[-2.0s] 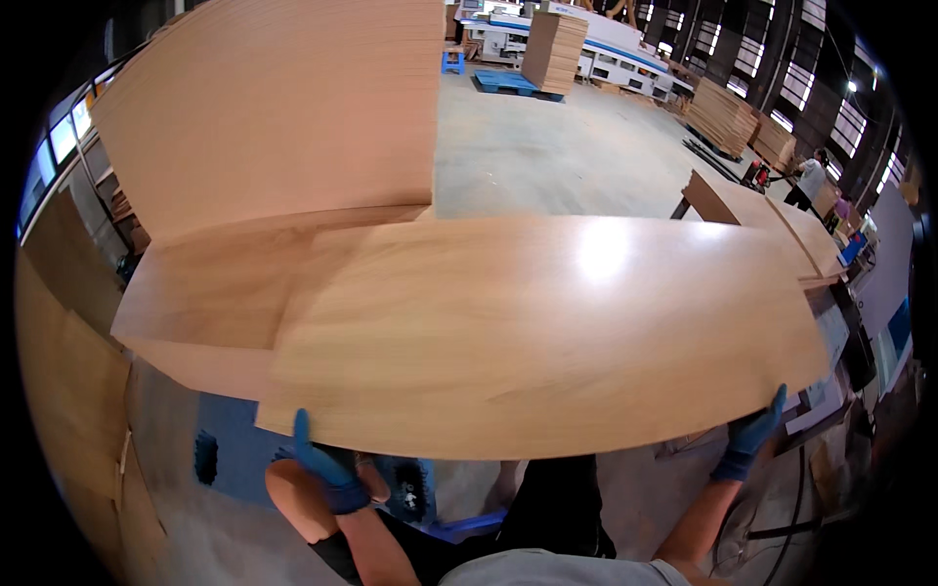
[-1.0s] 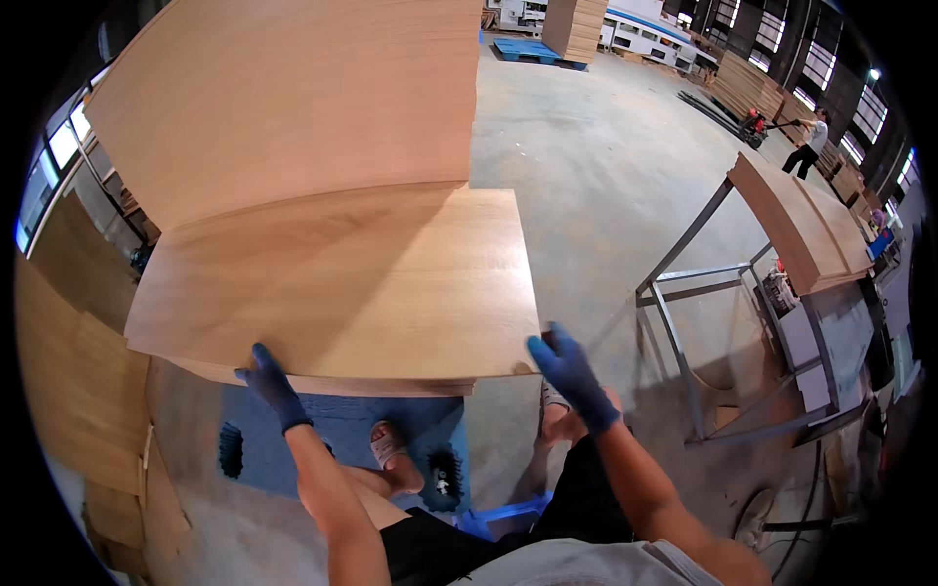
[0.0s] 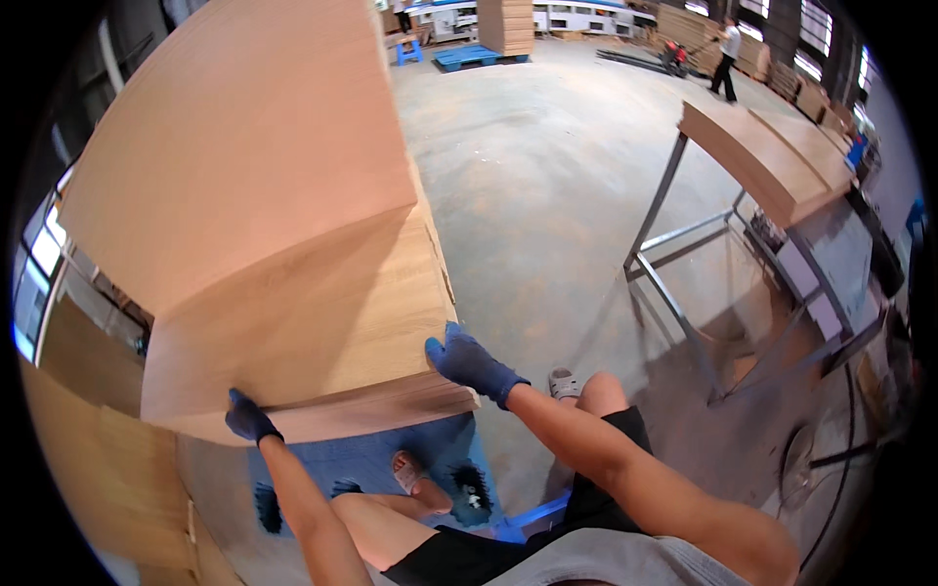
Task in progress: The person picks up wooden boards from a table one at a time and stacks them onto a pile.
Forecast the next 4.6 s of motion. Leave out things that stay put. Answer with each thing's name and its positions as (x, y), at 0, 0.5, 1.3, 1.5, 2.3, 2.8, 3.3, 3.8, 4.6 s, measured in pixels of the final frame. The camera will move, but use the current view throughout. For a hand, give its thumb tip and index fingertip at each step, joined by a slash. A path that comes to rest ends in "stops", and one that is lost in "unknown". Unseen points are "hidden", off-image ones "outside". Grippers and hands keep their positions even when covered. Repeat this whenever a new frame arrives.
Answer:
light wooden board: (811, 146) (811, 146) hidden hidden (722, 194) (616, 302) (408, 390) (318, 339) (294, 317)
left hand: (232, 391)/(242, 402) (295, 385)/(301, 392) (299, 382)/(309, 388) (288, 389)/(306, 395) (603, 357)/(587, 311) (347, 438)/(351, 409) (232, 457)/(235, 443) (256, 401)/(253, 415) (226, 384)/(237, 393)
right hand: (432, 341)/(448, 335) (483, 343)/(476, 349) (809, 294)/(796, 285) (820, 274)/(806, 263) (709, 292)/(686, 287) (831, 328)/(835, 309) (666, 363)/(645, 351) (540, 328)/(550, 319) (436, 324)/(453, 318)

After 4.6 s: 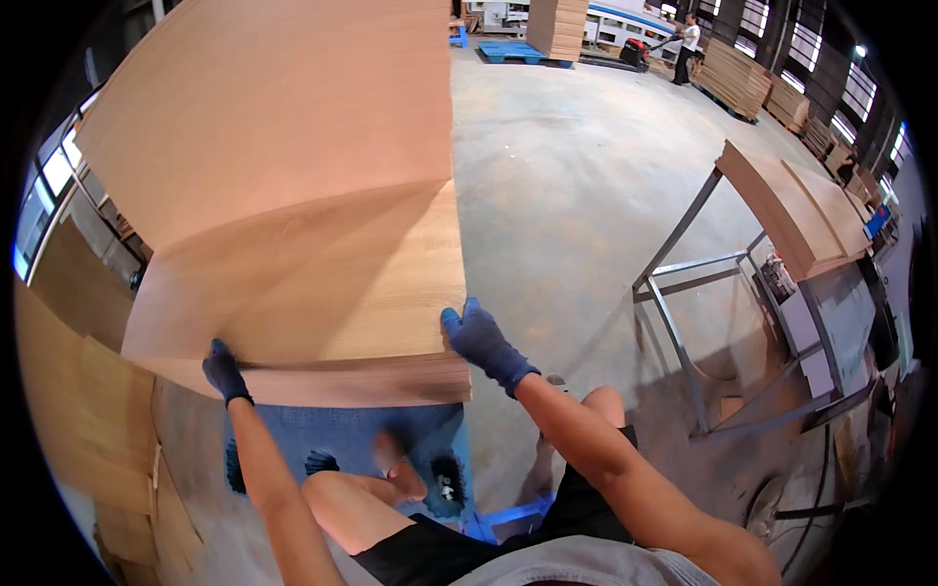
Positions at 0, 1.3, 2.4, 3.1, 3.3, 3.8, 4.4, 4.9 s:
light wooden board: (305, 281) (475, 350) (475, 350) (475, 350) (475, 350) hidden hidden hidden
light wooden board: (828, 202) (828, 202) (691, 271) (493, 360) (412, 348) (323, 303) (305, 277) (292, 282)
left hand: (214, 340)/(223, 351) (292, 357)/(295, 354) (540, 418)/(572, 366) (207, 430)/(214, 408) (189, 423)/(195, 408) (235, 364)/(229, 373) (216, 334)/(217, 346) (184, 357)/(203, 362)
right hand: (447, 312)/(463, 309) (750, 344)/(742, 344) (806, 369)/(786, 350) (736, 400)/(731, 384) (608, 410)/(587, 398) (558, 335)/(568, 321) (451, 315)/(464, 315) (438, 327)/(447, 331)

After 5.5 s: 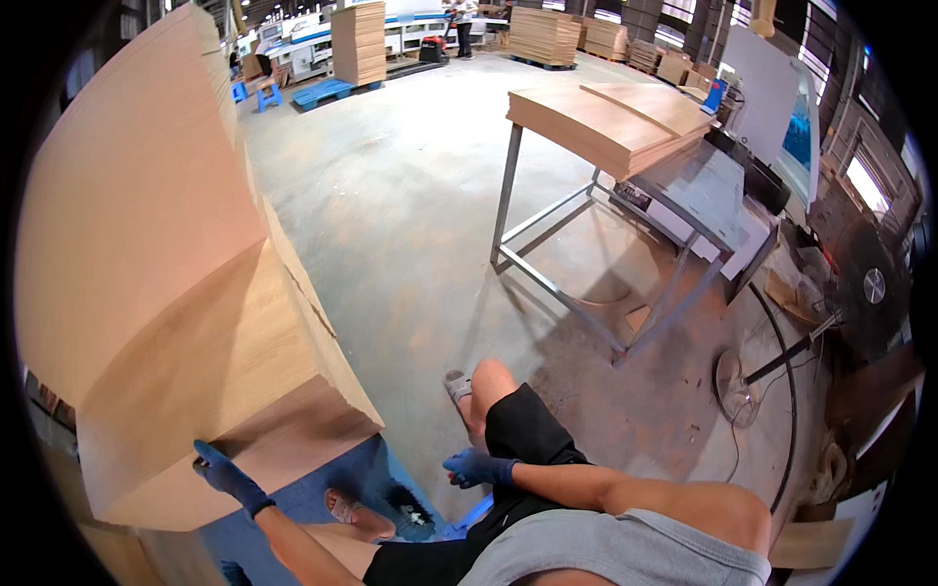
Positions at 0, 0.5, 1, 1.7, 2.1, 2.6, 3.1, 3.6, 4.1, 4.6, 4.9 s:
light wooden board: (660, 105) (660, 105) (660, 105) (660, 105) (660, 105) (571, 119) (397, 270) (289, 404) (223, 394) (176, 385) (189, 367)
left hand: (196, 440)/(206, 451) (193, 431)/(206, 452) (194, 431)/(207, 451) (195, 435)/(205, 453) (196, 441)/(204, 453) (201, 469)/(193, 453) (343, 438)/(316, 421) (197, 554)/(187, 529) (201, 496)/(198, 493) (151, 466)/(156, 478) (155, 447)/(161, 463)
right hand: (442, 465)/(446, 473) (441, 469)/(447, 476) (440, 466)/(446, 473) (461, 399)/(455, 409) (621, 203)/(607, 210) (580, 183)/(568, 178) (638, 285)/(605, 274) (633, 259)/(616, 252) (410, 383)/(402, 392) (296, 353)/(313, 362) (307, 346)/(327, 350)

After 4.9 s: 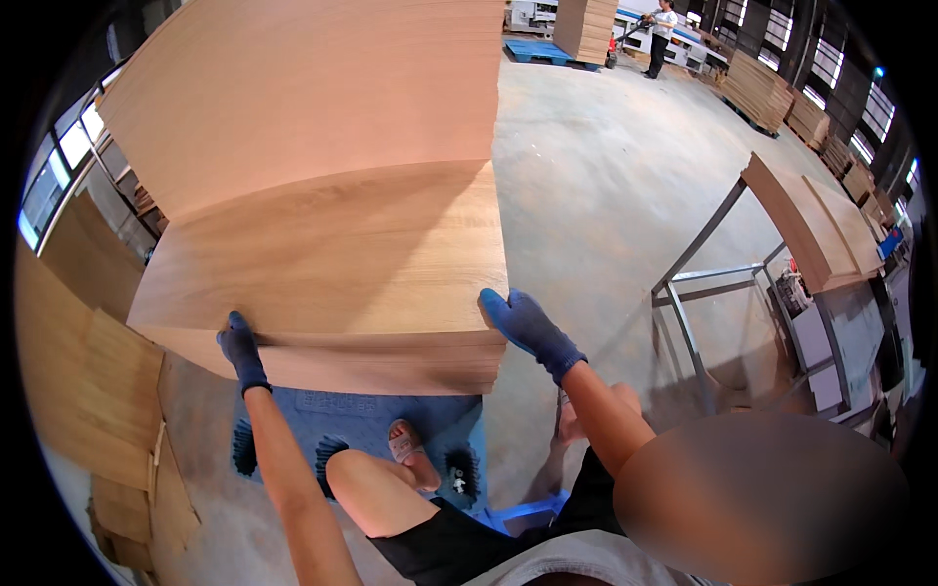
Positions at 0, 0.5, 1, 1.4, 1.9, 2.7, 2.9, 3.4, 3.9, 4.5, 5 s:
light wooden board: (843, 223) (843, 223) (843, 223) (843, 223) (843, 223) (800, 216) (774, 241) (638, 331) (434, 316) (307, 260) (318, 252)
left hand: (235, 309)/(232, 325) (270, 349)/(275, 347) (310, 319)/(314, 338) (307, 312)/(317, 339) (305, 312)/(317, 338) (416, 353)/(419, 325) (618, 342)/(633, 321) (289, 441)/(306, 402) (200, 407)/(207, 387) (208, 317)/(199, 337) (210, 312)/(203, 330)
right hand: (485, 297)/(496, 309) (583, 369)/(566, 369) (648, 402)/(634, 397) (643, 400)/(630, 394) (649, 388)/(639, 388) (799, 271)/(783, 260) (752, 325)/(715, 329) (838, 376)/(830, 355) (608, 405)/(583, 400) (478, 298)/(488, 314) (480, 295)/(489, 307)

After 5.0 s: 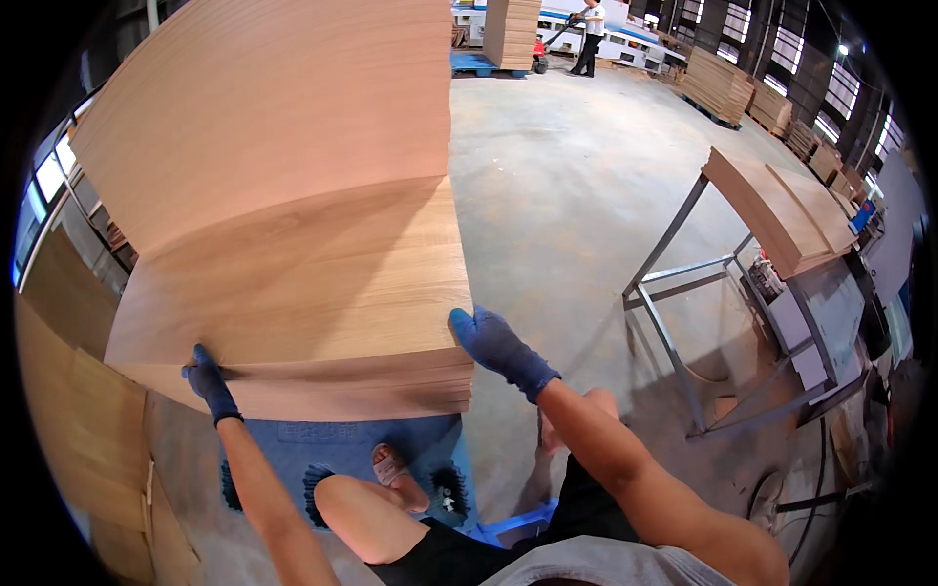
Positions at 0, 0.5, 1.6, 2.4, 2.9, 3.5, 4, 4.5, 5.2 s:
light wooden board: (813, 208) (813, 208) (813, 208) (789, 217) (713, 294) (528, 361) (345, 305) (298, 276) (296, 276)
left hand: (198, 342)/(193, 359) (211, 359)/(218, 359) (305, 382)/(315, 380) (297, 392)/(288, 372) (475, 433)/(520, 387) (208, 456)/(216, 429) (225, 378)/(220, 379) (190, 341)/(193, 355) (193, 349)/(210, 358)
right hand: (454, 314)/(465, 326) (453, 322)/(462, 322) (601, 400)/(591, 399) (782, 266)/(772, 259) (809, 342)/(800, 318) (735, 385)/(725, 366) (583, 413)/(567, 414) (461, 313)/(473, 311) (455, 321)/(463, 324)

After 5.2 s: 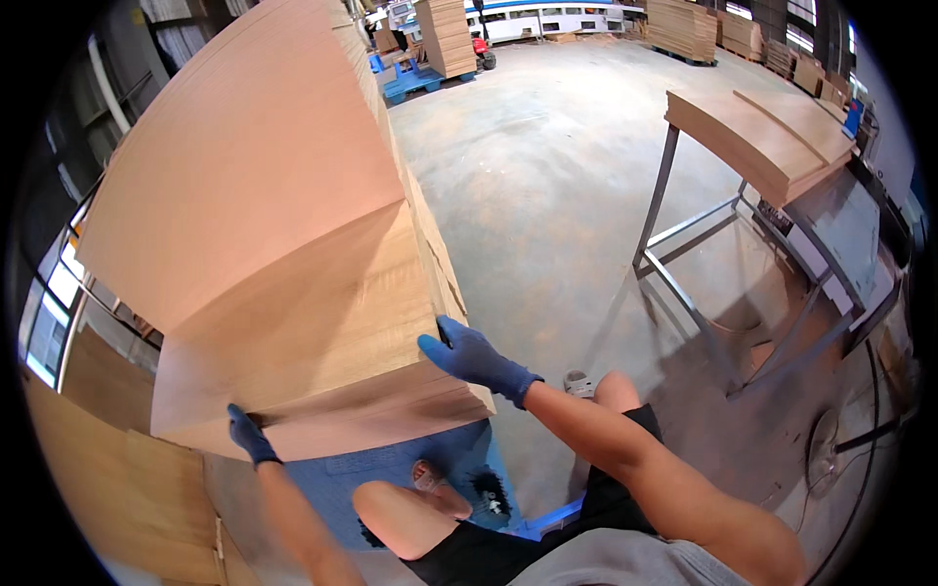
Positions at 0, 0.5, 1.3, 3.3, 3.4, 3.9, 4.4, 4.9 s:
light wooden board: (803, 122) (803, 122) hidden (595, 203) (559, 252) (438, 351) (338, 338) (300, 323)
left hand: (230, 402)/(247, 407) (331, 411)/(325, 404) (405, 438)/(406, 439) (486, 397)/(472, 362) (375, 405)/(388, 379) (213, 468)/(218, 453) (261, 424)/(258, 421) (217, 400)/(233, 411)
right hand: (430, 338)/(444, 339) (536, 445)/(536, 450) (536, 454)/(536, 458) (570, 305)/(552, 291) (548, 376)/(526, 361) (618, 379)/(595, 370) (602, 293)/(592, 289) (437, 310)/(441, 310)

